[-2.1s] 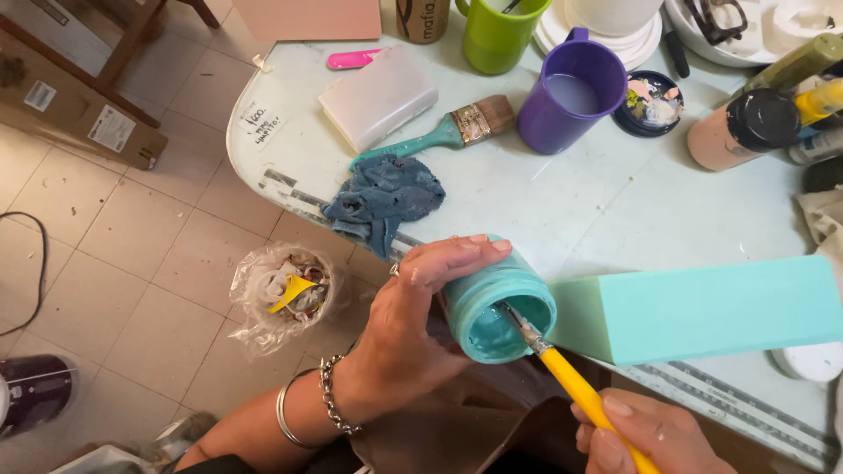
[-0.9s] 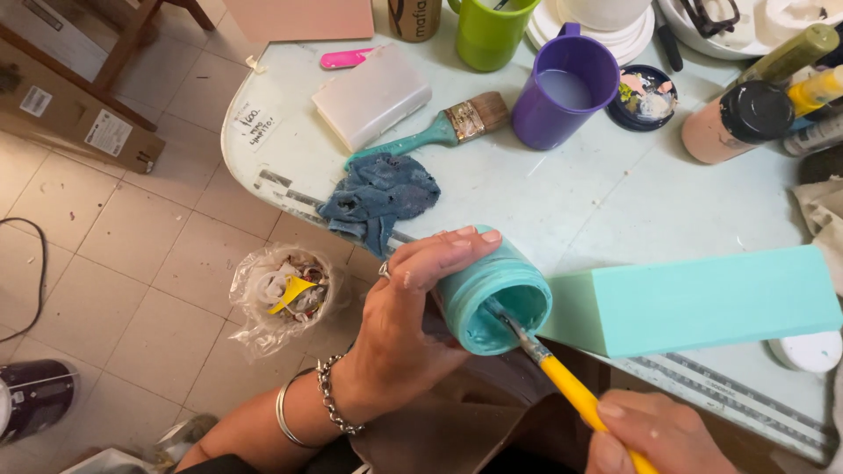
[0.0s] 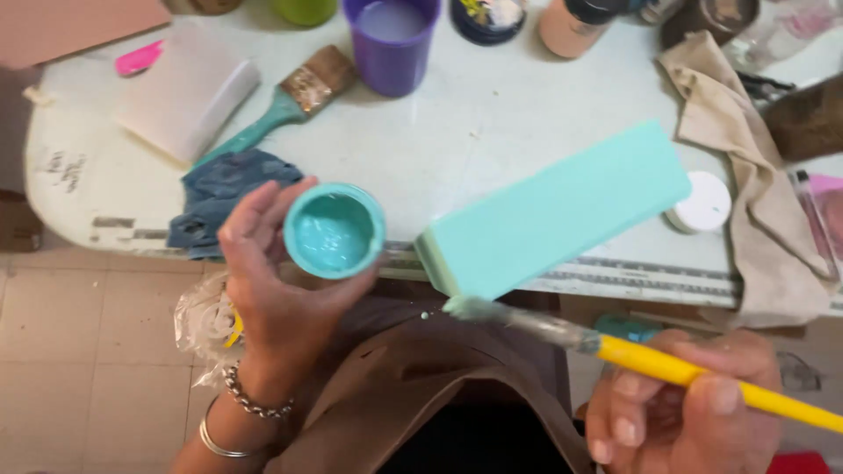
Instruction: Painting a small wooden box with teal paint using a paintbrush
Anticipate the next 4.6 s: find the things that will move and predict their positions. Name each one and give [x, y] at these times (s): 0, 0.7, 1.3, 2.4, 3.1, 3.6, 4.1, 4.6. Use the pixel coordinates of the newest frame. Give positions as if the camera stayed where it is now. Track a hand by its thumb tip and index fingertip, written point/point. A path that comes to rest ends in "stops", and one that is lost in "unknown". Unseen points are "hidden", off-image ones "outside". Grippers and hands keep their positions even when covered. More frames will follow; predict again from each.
small jar of teal paint: [333, 230] [347, 173] stops
yellow-handled paintbrush: [685, 374] [686, 336] [657, 320] [730, 336] [719, 238] [734, 244] [708, 243] [694, 229]
teal wooden box: [553, 215] [553, 215] [553, 215] [527, 168] [517, 161] [504, 156] [496, 139] [489, 132]
left hand: [385, 259]/[275, 191] [475, 332]/[390, 212] [472, 313]/[407, 219] [464, 266]/[399, 166] [468, 255]/[398, 155] [459, 239]/[393, 143] [454, 238]/[380, 146] [445, 229]/[372, 136]
right hand: [712, 384]/[692, 361] [654, 307]/[655, 301] [653, 315]/[655, 301] [690, 303]/[688, 288] [646, 219]/[640, 225] [655, 220]/[647, 223] [641, 214]/[634, 203] [615, 204]/[611, 203]

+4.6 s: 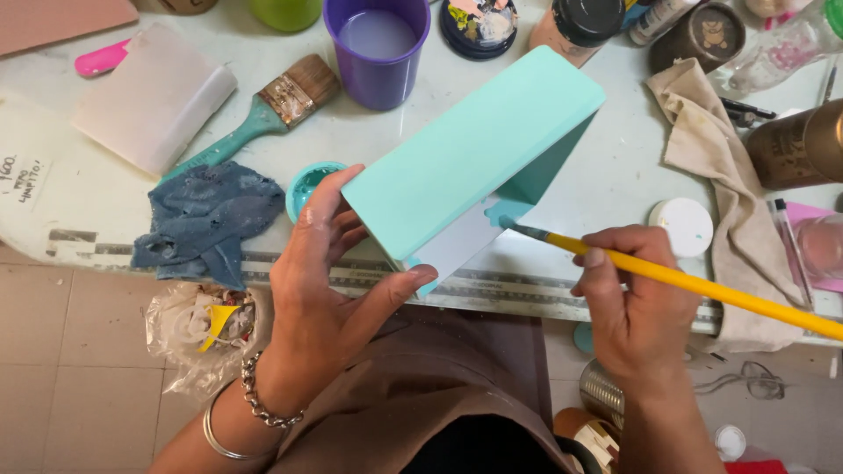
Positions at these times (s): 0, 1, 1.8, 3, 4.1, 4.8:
yellow-handled paintbrush: [678, 279] [672, 283] [676, 336] [660, 303] [662, 288] [608, 369]
teal wooden box: [474, 169] [492, 197] [492, 196] [488, 193] [492, 194] [500, 192]
left hand: [427, 273]/[351, 176] [443, 313]/[366, 212] [445, 313]/[368, 214] [441, 308]/[364, 210] [442, 310]/[365, 214] [446, 312]/[368, 214]
right hand: [600, 249]/[596, 244] [584, 250]/[581, 249] [614, 305]/[613, 299] [597, 262]/[595, 259] [632, 268]/[622, 273] [548, 328]/[557, 328]

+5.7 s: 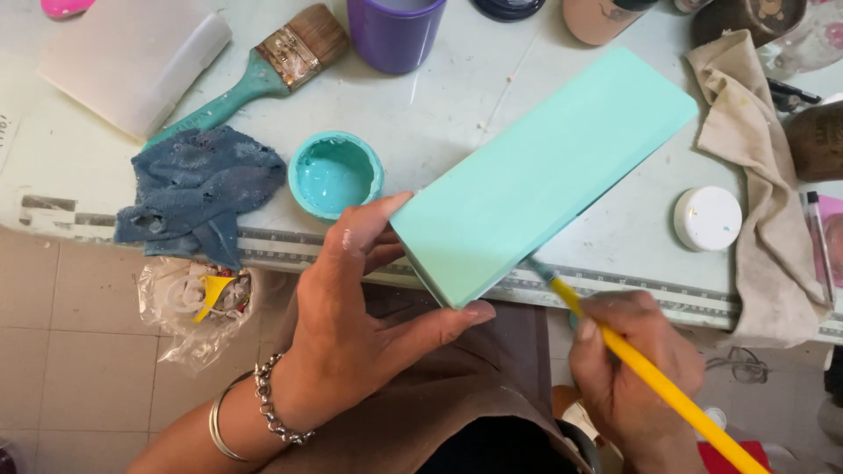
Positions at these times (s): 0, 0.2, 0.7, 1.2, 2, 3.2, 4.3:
yellow-handled paintbrush: [652, 378] [704, 338] [675, 353] [696, 345] [631, 371] [672, 334] [662, 386]
teal wooden box: [541, 178] [543, 180] [543, 182] [544, 182] [554, 189] [561, 192] [562, 194]
left hand: [482, 316]/[398, 207] [481, 316]/[401, 205] [486, 319]/[400, 207] [484, 315]/[370, 215] [491, 329]/[410, 213] [494, 329]/[409, 223] [492, 332]/[412, 225]
right hand: [587, 320]/[593, 313] [646, 288]/[651, 279] [623, 298]/[632, 295] [641, 298]/[646, 294] [550, 311]/[556, 300] [590, 259]/[596, 259] [571, 346]/[570, 336]

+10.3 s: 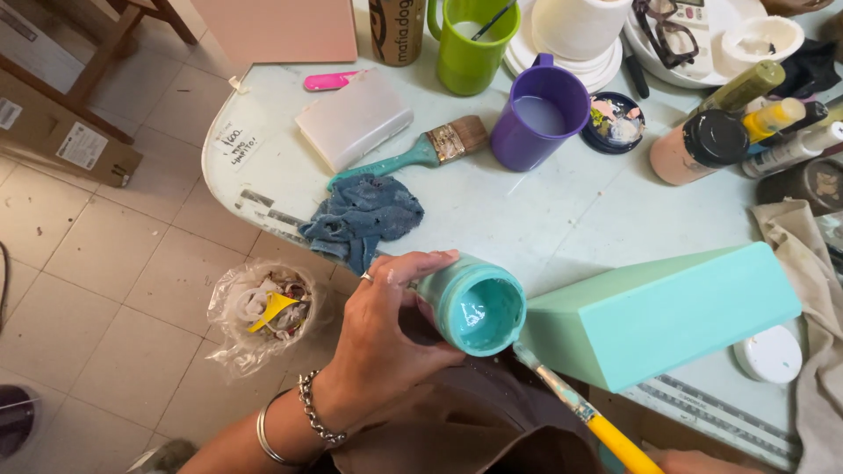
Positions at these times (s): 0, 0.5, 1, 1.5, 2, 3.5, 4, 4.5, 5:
small jar of teal paint: [474, 303] [474, 250] [487, 237] stops
yellow-handled paintbrush: hidden outside outside [699, 458] [663, 467] [736, 465] outside outside [796, 234]
teal wooden box: [659, 316] [659, 316] [659, 316] [643, 275] [636, 272] [641, 267] [596, 267] [655, 333] [667, 330]
left hand: [474, 342]/[440, 260] [482, 286]/[436, 220] [606, 424]/[607, 326] [584, 354]/[556, 253] [577, 350]/[547, 248] [585, 343]/[552, 246] [561, 344]/[536, 241] [622, 392]/[601, 302] [624, 384]/[601, 298]

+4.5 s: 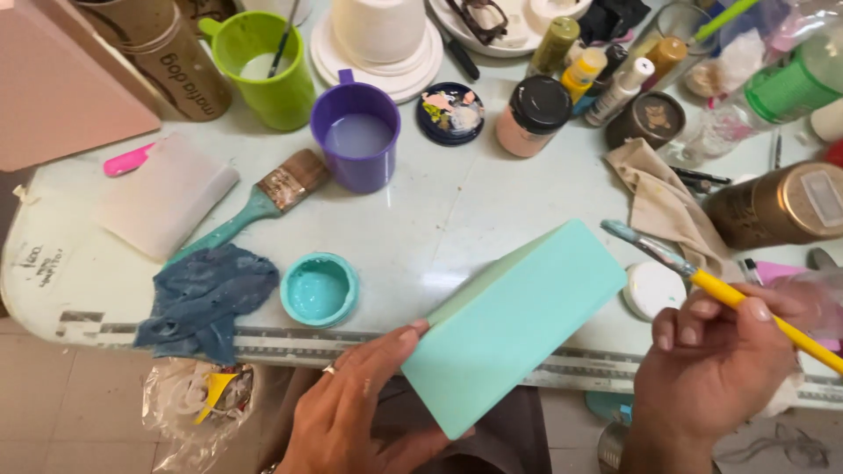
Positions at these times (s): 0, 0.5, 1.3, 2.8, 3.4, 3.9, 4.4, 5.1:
yellow-handled paintbrush: [751, 309] [613, 182] [730, 261] [646, 385] [569, 433] [562, 412] [543, 424] [615, 336]
teal wooden box: [511, 327] [517, 323] [500, 288] [495, 261] [501, 263] stops
left hand: [460, 421]/[408, 335] [445, 421]/[403, 333] [449, 392]/[386, 300] [440, 373]/[373, 281] stops
right hand: [748, 305]/[748, 299] [570, 158]/[562, 154] [710, 263]/[716, 245] [590, 339]/[591, 338] [518, 371]/[521, 367] [519, 358]/[528, 356] [493, 360]/[499, 348] [553, 303]/[560, 310]

